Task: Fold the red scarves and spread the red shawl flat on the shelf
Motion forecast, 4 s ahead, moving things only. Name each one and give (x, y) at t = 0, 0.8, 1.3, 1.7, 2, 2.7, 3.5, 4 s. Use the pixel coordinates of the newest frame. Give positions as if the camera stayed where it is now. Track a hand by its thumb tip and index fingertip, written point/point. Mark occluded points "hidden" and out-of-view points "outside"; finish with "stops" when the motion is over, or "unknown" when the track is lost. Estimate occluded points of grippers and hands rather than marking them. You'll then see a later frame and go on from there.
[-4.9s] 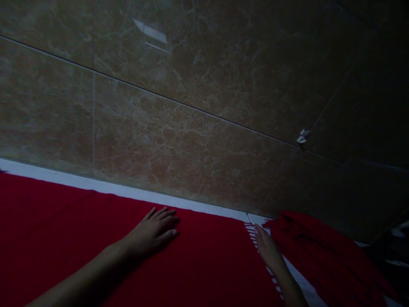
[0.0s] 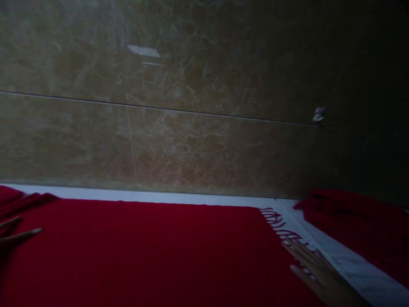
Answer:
red fringed shawl: (128, 264) (146, 259) (158, 244) (168, 237) (181, 236) (189, 234) (175, 241) (175, 242)
right hand: (296, 270)/(286, 249) (236, 222)/(236, 210) (262, 218)/(259, 208) (291, 220)/(284, 209) (297, 237)/(289, 219) (324, 253)/(311, 247) (302, 232)/(313, 244) (327, 217)/(325, 221)

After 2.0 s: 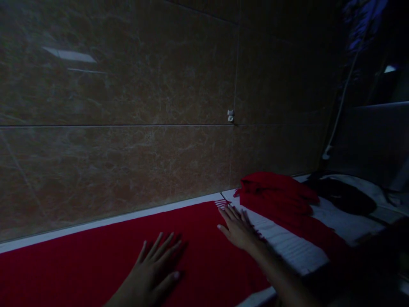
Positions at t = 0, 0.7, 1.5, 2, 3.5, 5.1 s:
red fringed shawl: (77, 277) (95, 269) (77, 285) (78, 285) outside outside
left hand: (173, 270)/(180, 241) (181, 279)/(186, 245) (182, 281)/(184, 247) (182, 282)/(184, 248) (134, 266)/(143, 243) (102, 277)/(107, 253)
right hand: (222, 223)/(219, 209) (240, 229)/(233, 228) (218, 219)/(229, 225) (237, 199)/(238, 203) (177, 275)/(170, 274) unknown

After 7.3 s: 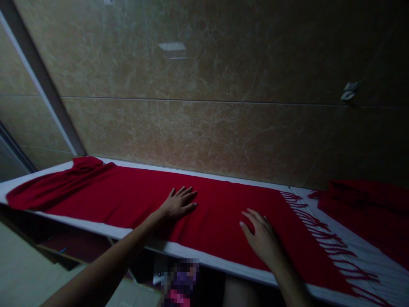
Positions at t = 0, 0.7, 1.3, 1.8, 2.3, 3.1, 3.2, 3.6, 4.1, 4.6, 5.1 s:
red fringed shawl: (163, 205) (163, 205) (163, 205) (163, 205) (163, 205) (170, 210) (169, 211) (167, 210) stops
right hand: (243, 221)/(240, 214) (243, 220)/(241, 215) (243, 223)/(240, 217) (242, 222)/(240, 218) (243, 222)/(241, 216) (230, 192)/(235, 185) stops

